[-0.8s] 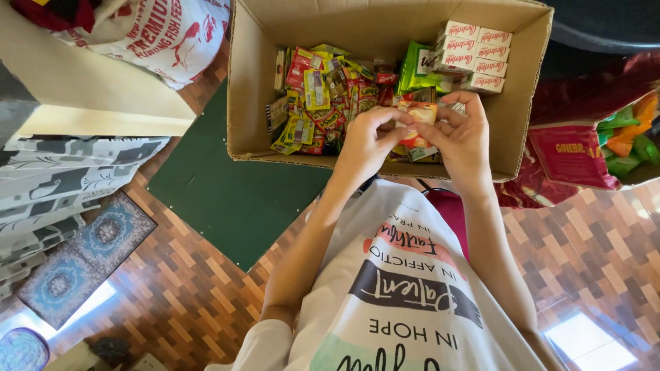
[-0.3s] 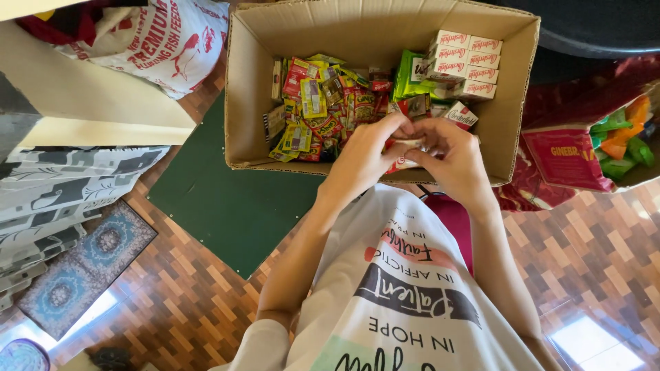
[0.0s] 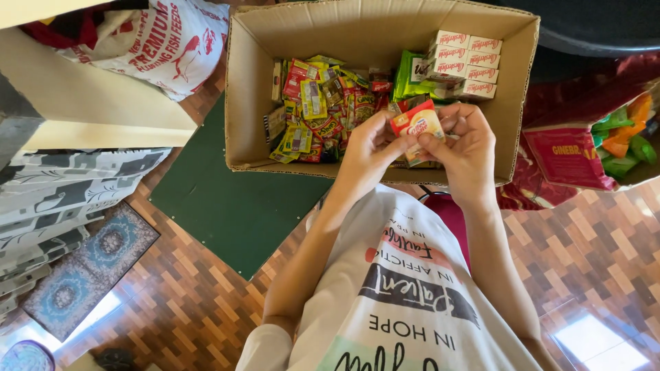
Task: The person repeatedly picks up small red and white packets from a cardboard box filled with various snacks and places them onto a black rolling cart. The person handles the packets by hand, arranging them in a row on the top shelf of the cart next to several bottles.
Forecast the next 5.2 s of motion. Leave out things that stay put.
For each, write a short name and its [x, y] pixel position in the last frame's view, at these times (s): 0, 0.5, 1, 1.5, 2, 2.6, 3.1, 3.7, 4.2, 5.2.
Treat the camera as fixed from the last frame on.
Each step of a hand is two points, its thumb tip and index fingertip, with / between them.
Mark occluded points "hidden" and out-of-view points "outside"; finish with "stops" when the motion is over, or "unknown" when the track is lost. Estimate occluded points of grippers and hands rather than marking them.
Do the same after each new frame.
red and white Coffee-mate packet: [419, 128] [413, 134] [415, 148] [414, 154] [419, 141] [420, 148] [441, 130] outside hidden outside
left hand: [413, 139]/[408, 121] [406, 127]/[404, 127] [415, 139]/[406, 147] [414, 145]/[393, 154] [420, 149]/[397, 114] [413, 150]/[417, 143] [434, 134]/[430, 111] outside unknown
right hand: [427, 131]/[439, 117] [421, 141]/[420, 138] [427, 142]/[428, 141] [426, 150]/[431, 153] [433, 149]/[452, 122] [434, 155]/[435, 138] [453, 140]/[460, 121] outside unknown

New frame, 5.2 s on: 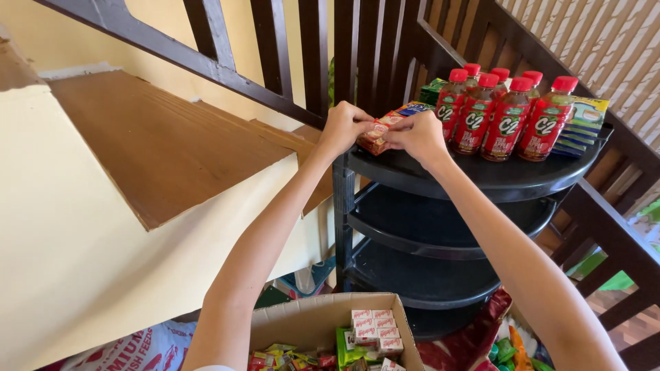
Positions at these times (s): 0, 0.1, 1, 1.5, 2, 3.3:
left hand: [373, 125]/[372, 119] [372, 129]/[372, 123] [375, 125]/[372, 123] [376, 123]/[372, 120] [345, 225]/[344, 222] [287, 326]/[286, 316]
right hand: [386, 136]/[388, 132] [386, 139]/[387, 135] [403, 136]/[401, 134] [405, 141]/[403, 138] [350, 225]/[348, 222] [291, 318]/[288, 309]

